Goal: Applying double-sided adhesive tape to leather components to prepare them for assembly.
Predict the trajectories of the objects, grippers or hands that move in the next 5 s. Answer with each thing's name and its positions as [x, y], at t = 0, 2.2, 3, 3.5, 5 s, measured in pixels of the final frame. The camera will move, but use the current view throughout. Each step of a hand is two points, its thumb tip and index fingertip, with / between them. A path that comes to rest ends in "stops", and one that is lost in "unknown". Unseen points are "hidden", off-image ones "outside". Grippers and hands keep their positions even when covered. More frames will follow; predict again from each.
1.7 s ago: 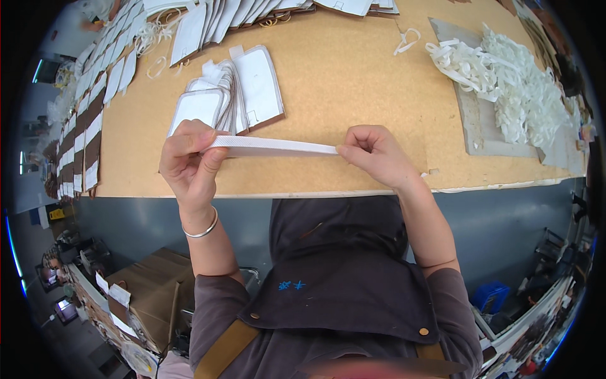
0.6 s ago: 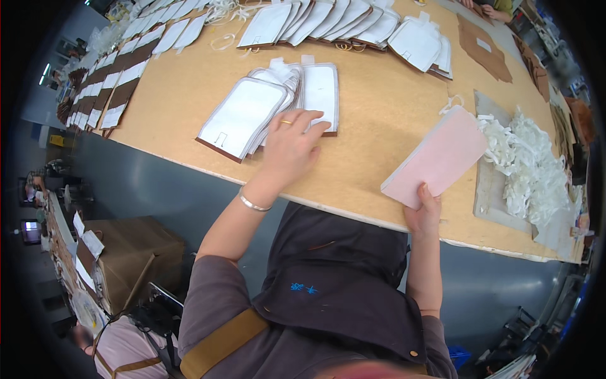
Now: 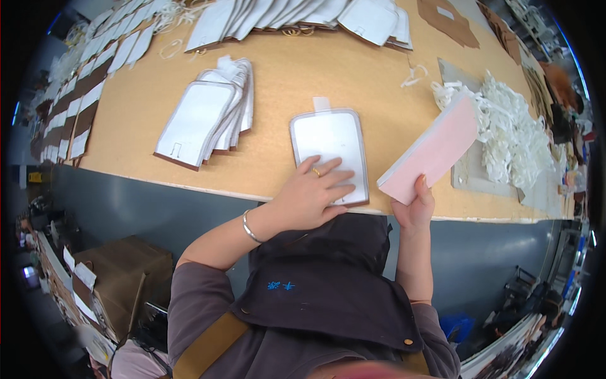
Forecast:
pink rounded template card: [431, 150] [339, 173] [341, 172] [341, 170] [348, 165]
white-backed brown leather panel with tab: [329, 154] [344, 126] [346, 117] [347, 116] [316, 133]
left hand: [342, 209]/[351, 188] [316, 192]/[308, 162] [318, 183]/[310, 158] [318, 181]/[311, 157] [350, 196]/[356, 168]
right hand: [424, 178]/[414, 155] [365, 184]/[372, 174] [368, 178]/[377, 172] [368, 178]/[377, 172] [358, 107]/[365, 100]

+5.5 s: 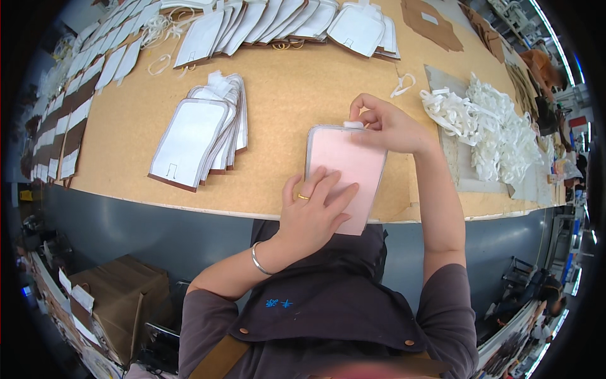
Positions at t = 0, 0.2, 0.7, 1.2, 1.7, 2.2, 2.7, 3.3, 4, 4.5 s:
pink rounded template card: [345, 176] [347, 185] [344, 199] [348, 165] [360, 124] [339, 119] [348, 118] [382, 133] [387, 126] [381, 126]
white-backed brown leather panel with tab: [312, 142] [354, 136] [351, 166] [294, 139] [317, 113] [292, 108] [300, 106] [348, 119] [354, 111] [340, 112]
left hand: [346, 217]/[354, 188] [334, 189]/[332, 153] [336, 170]/[341, 159] [330, 179]/[330, 151] [337, 175]/[337, 154] [325, 164]/[322, 151] [335, 166]/[333, 151] [337, 157]/[339, 169] [340, 174]/[337, 160] [332, 171]/[326, 156]
right hand: [355, 137]/[356, 124] [361, 160]/[358, 124] [362, 174]/[364, 163] [369, 181]/[372, 147] [368, 174]/[370, 151] [356, 164]/[361, 143] [369, 163]/[400, 133] [384, 159]/[386, 137] [390, 151]/[393, 131] [376, 154]/[387, 135]

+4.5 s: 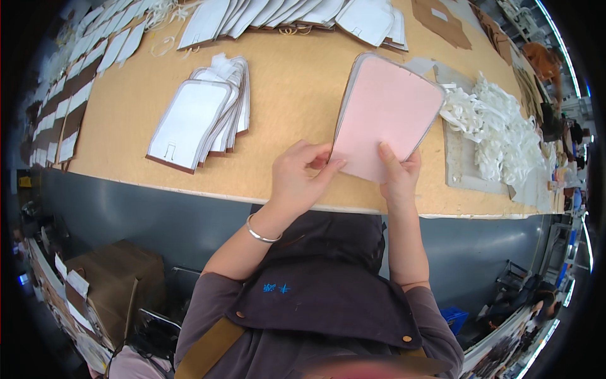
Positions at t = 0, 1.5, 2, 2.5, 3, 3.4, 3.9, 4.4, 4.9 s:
pink rounded template card: [386, 117] [356, 169] [361, 177] [358, 184] [352, 197] [348, 198] [360, 159] [397, 176] hidden
white-backed brown leather panel with tab: [346, 99] [366, 129] [378, 137] [376, 151] [373, 166] [370, 167] [355, 133] [380, 178] [403, 177]
left hand: [334, 159]/[329, 143] [349, 148]/[345, 129] [346, 153]/[340, 127] [338, 170]/[332, 151] [326, 185]/[333, 174] [324, 189]/[336, 175] [350, 184]/[346, 147] [386, 191]/[392, 164] [387, 180]/[394, 168]
right hand: [380, 145]/[392, 126] [366, 167]/[377, 141] [375, 164]/[387, 145] [375, 173]/[390, 158] [370, 186]/[384, 162] [368, 186]/[382, 165] [393, 157]/[417, 130] [407, 190]/[402, 169] [415, 174]/[417, 172]

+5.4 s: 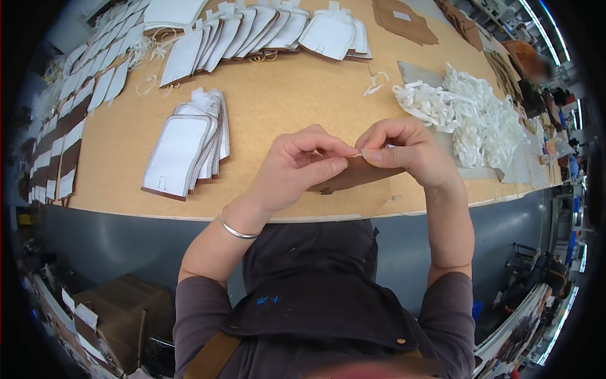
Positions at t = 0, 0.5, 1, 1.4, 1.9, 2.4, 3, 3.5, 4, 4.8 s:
white-backed brown leather panel with tab: [356, 173] [350, 173] [346, 172] [346, 173] [345, 168] [332, 174] [346, 163] [324, 243] [331, 242] [326, 242]
left hand: [343, 166]/[349, 156] [335, 159]/[342, 150] [329, 151]/[331, 149] [330, 153]/[334, 147] [325, 150]/[326, 147] [325, 144]/[322, 144] [320, 132]/[328, 127] [306, 160]/[311, 144] [307, 166]/[302, 146] [316, 175]/[318, 154]
right hand: [369, 159]/[370, 159] [360, 154]/[361, 155] [354, 149]/[356, 151] [349, 145]/[352, 152] [344, 145]/[350, 151] [341, 164]/[343, 151] [363, 156]/[370, 144] [352, 173]/[361, 151] [344, 161]/[355, 142] [354, 164]/[362, 153]

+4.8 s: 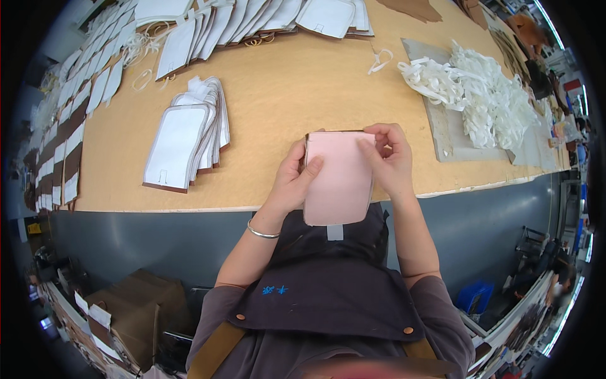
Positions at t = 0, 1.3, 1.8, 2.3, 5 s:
pink rounded template card: [339, 177] [399, 177] [406, 164] [404, 172] [404, 172]
white-backed brown leather panel with tab: [334, 228] [333, 181] [323, 172] outside [367, 7]
left hand: [322, 158]/[323, 136] [338, 164]/[343, 143] [322, 143]/[319, 128] [323, 31]/[328, 26] [432, 154]/[427, 154]
right hand: [362, 145]/[370, 133] [398, 147]/[400, 132] [391, 155]/[392, 147] [387, 158]/[389, 152] [467, 116]/[491, 99]

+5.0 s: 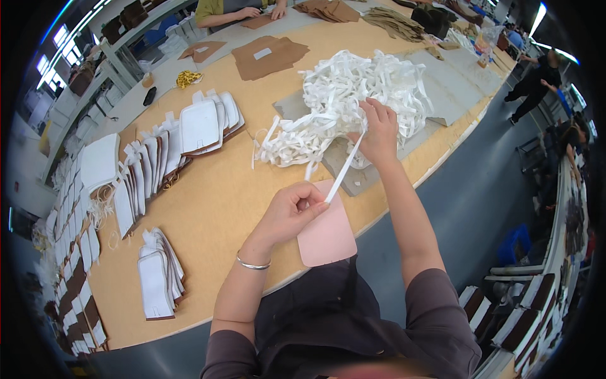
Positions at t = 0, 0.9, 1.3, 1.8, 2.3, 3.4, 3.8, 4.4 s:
tangled pile of white tape strips: [355, 99] [355, 99] [355, 99] [355, 99] [348, 112] [329, 117] [322, 117] [315, 122]
long white tape strip: [345, 168] [359, 169] [364, 169] hidden hidden [230, 139] [308, 184] [351, 204]
left hand: [325, 206]/[322, 208] [351, 155]/[348, 151] [352, 181]/[346, 178] [348, 147]/[345, 138] [352, 137]/[347, 134] [156, 161]/[154, 151] [305, 222]/[305, 217] [348, 263]/[348, 262]
right hand: [362, 130]/[369, 98] [378, 159]/[383, 139] [384, 153]/[383, 131] [369, 162]/[372, 143] [370, 168]/[369, 148] [393, 132]/[391, 124] [407, 126]/[404, 108] [364, 90]/[377, 66]

